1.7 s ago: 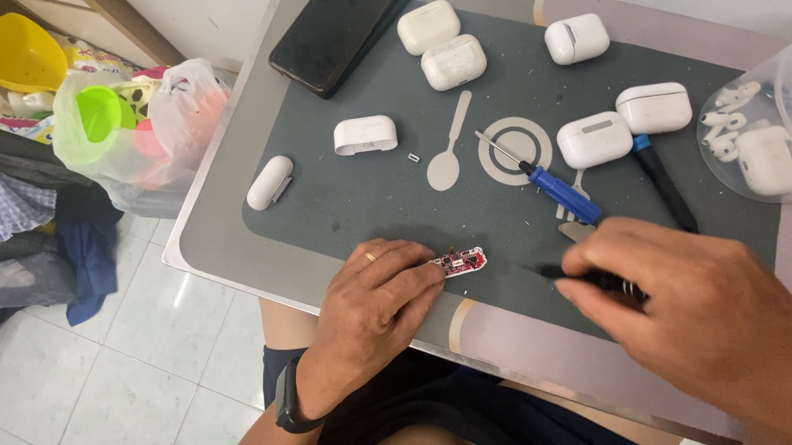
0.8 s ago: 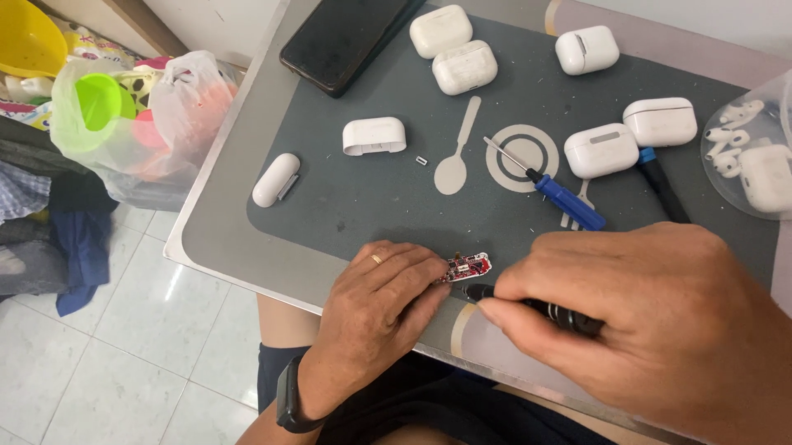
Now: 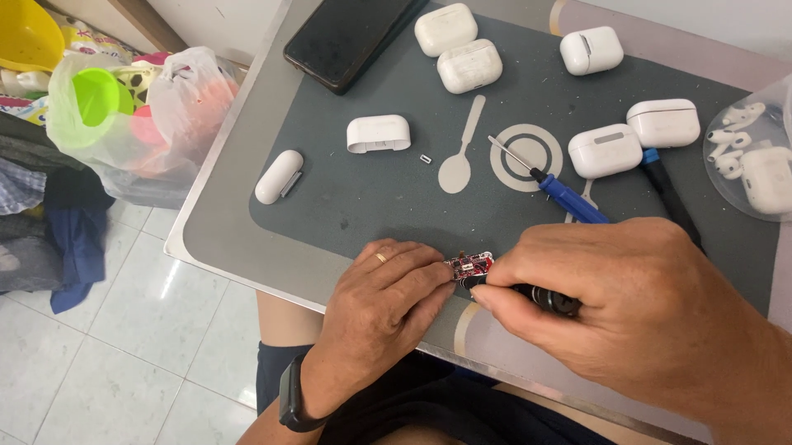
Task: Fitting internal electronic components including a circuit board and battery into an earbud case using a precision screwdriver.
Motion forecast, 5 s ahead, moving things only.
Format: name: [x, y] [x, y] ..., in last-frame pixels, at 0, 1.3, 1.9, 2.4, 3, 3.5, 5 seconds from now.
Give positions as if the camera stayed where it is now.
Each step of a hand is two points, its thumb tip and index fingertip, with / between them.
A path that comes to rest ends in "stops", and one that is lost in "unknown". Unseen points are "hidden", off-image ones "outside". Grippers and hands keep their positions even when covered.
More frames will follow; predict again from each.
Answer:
black precision screwdriver: [530, 294] [515, 267] [502, 286] hidden hidden [488, 293] hidden
left hand: [456, 284]/[450, 270] [458, 281]/[454, 269] [456, 281]/[457, 267] [451, 279]/[444, 276] [435, 278]/[437, 282] [452, 286]/[458, 261] [451, 283]/[451, 265]
right hand: [485, 274]/[505, 295] [469, 284]/[484, 256] [460, 290]/[469, 260] [515, 296]/[422, 286] [481, 291]/[475, 322] [449, 305]/[469, 296] [538, 268]/[512, 310]

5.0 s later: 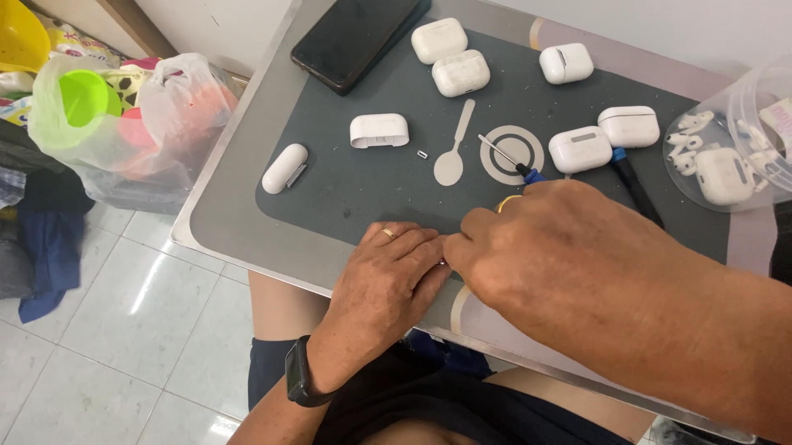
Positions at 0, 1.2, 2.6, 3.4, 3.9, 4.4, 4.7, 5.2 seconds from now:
right hand: [529, 243]/[507, 281] [519, 246]/[500, 284] [441, 281]/[518, 275] [443, 282]/[515, 280] [470, 280]/[495, 275] [489, 277]/[513, 278] [514, 255]/[513, 293] [496, 252]/[519, 291]

